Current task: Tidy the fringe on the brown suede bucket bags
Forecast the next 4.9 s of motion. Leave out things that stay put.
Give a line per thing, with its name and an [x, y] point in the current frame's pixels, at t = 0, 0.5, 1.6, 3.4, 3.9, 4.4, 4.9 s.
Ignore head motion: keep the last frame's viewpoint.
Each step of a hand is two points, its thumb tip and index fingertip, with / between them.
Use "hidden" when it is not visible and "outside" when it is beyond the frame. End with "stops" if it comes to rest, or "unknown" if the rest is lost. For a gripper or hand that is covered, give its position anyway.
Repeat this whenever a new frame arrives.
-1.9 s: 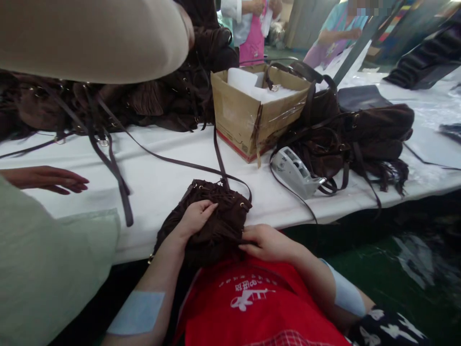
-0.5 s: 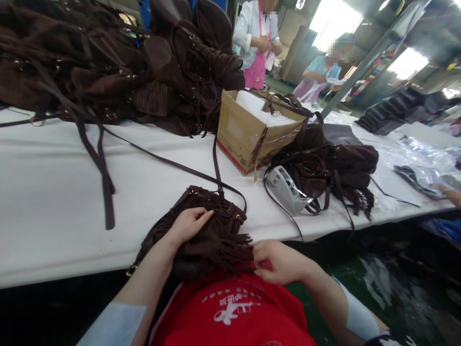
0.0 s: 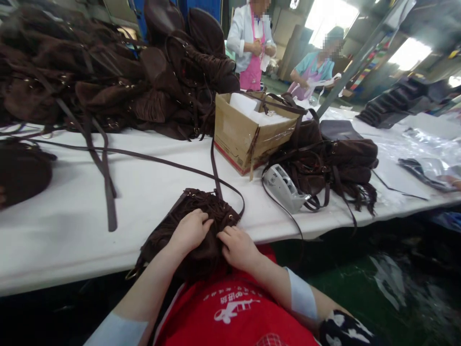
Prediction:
brown suede fringed bucket bag: [194, 234] [195, 233] [195, 234] [199, 224] [193, 231] [193, 234] [189, 240]
left hand: [212, 222]/[208, 229] [208, 224]/[206, 232] [208, 220]/[205, 230] [202, 215]/[200, 221] [202, 218]/[202, 225] [203, 224]/[204, 229] [175, 235]/[188, 230]
right hand: [226, 247]/[219, 240] [266, 275]/[264, 281] [248, 255]/[243, 260] [230, 237]/[231, 235] [239, 221]/[234, 216] [249, 200]/[249, 201] [214, 236]/[203, 226]

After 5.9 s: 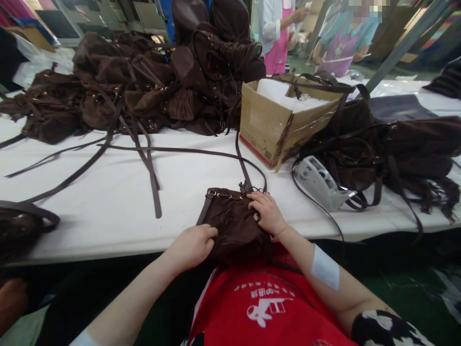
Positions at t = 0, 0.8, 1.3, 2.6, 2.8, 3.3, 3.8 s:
brown suede fringed bucket bag: [234, 224] [232, 225] [233, 226] [212, 222] [213, 221] [221, 226] [233, 230]
left hand: [209, 239]/[213, 246] [175, 247]/[172, 257] [220, 250]/[230, 246] [204, 216]/[202, 212] [206, 224]/[204, 217] [217, 233]/[217, 223] [218, 238]/[229, 233]
right hand: [259, 215]/[248, 210] [257, 214]/[249, 210] [247, 257]/[234, 240] [281, 219]/[281, 208] [271, 221]/[270, 208] [244, 210]/[238, 194] [265, 225]/[256, 227]

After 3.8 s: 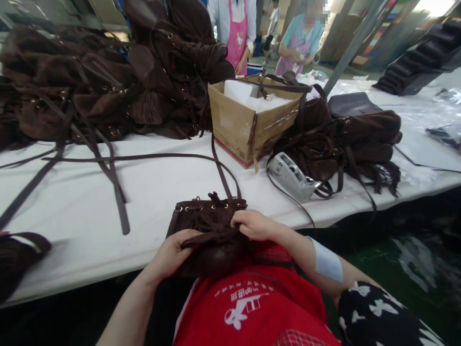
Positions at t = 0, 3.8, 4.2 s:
left hand: [193, 247]/[205, 239] [190, 215]/[194, 203] [167, 150]/[155, 135]
right hand: [241, 226]/[232, 229] [231, 198]/[226, 177] [214, 188]/[211, 175]

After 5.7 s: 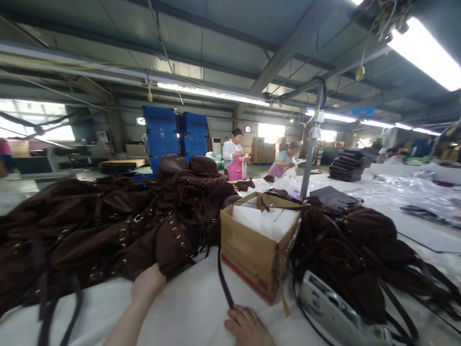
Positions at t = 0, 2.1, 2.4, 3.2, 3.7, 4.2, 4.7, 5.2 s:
brown suede fringed bucket bag: [173, 244] outside outside hidden hidden hidden hidden outside
right hand: [228, 343]/[224, 325] outside outside outside unknown

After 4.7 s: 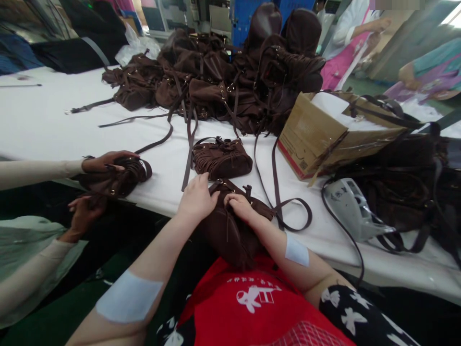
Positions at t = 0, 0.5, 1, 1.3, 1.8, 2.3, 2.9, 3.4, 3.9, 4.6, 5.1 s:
brown suede fringed bucket bag: [232, 223] [234, 217] [235, 229] [233, 233] [237, 233] [243, 202] [246, 199] [259, 206] [263, 211] [260, 212] [257, 213]
left hand: [218, 193]/[212, 179] [218, 191]/[210, 185] [217, 202]/[215, 191] [210, 213]/[204, 200] [239, 198]/[231, 201] [238, 171]/[232, 178] [238, 173]/[233, 179] [252, 174]/[244, 179] [256, 179]/[247, 184] [250, 183]/[243, 190] [250, 184]/[243, 190]
right hand: [231, 204]/[226, 207] [229, 210]/[223, 213] [261, 259]/[255, 267] [252, 262]/[259, 261] [250, 246]/[263, 247] [244, 238]/[250, 235] [271, 243]/[268, 240] [252, 240]/[247, 239] [261, 219]/[254, 207] [265, 244]/[256, 236] [260, 217]/[253, 219]

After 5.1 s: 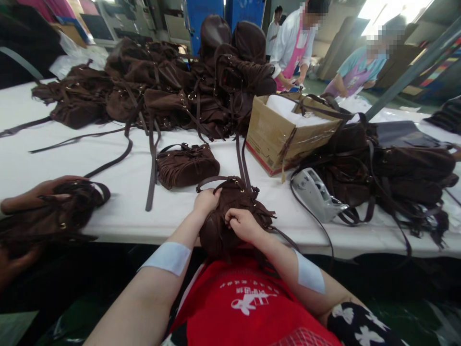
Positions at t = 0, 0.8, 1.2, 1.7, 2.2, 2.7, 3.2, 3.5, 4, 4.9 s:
right hand: [233, 221]/[226, 225] [229, 214]/[223, 213] [242, 239]/[239, 245] [236, 250]/[239, 249] [258, 255]/[256, 247] [235, 212]/[227, 205] [255, 269]/[244, 276] [226, 213]/[220, 207] [245, 268]/[239, 275] [253, 236]/[247, 239]

